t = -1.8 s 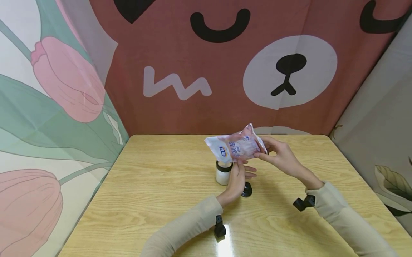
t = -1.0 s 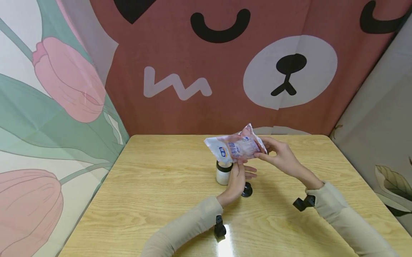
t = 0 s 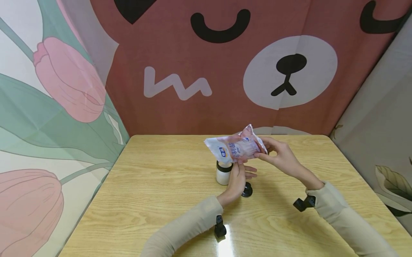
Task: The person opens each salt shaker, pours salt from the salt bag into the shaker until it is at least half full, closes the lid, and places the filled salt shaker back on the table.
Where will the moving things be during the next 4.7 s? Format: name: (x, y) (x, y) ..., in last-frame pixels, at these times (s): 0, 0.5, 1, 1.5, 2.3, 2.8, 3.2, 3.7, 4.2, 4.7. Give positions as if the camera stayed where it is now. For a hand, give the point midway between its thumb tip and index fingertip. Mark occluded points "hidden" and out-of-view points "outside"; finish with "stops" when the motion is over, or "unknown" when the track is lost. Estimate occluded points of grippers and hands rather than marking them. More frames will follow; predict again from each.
pink and white salt bag: (236, 146) (235, 147) (236, 147) (235, 147) (235, 147) (236, 146) (239, 146) (243, 146) (246, 147) (247, 148)
right hand: (258, 148) (257, 147) (258, 148) (258, 148) (257, 147) (259, 148) (262, 149) (263, 151) (264, 154) (265, 157)

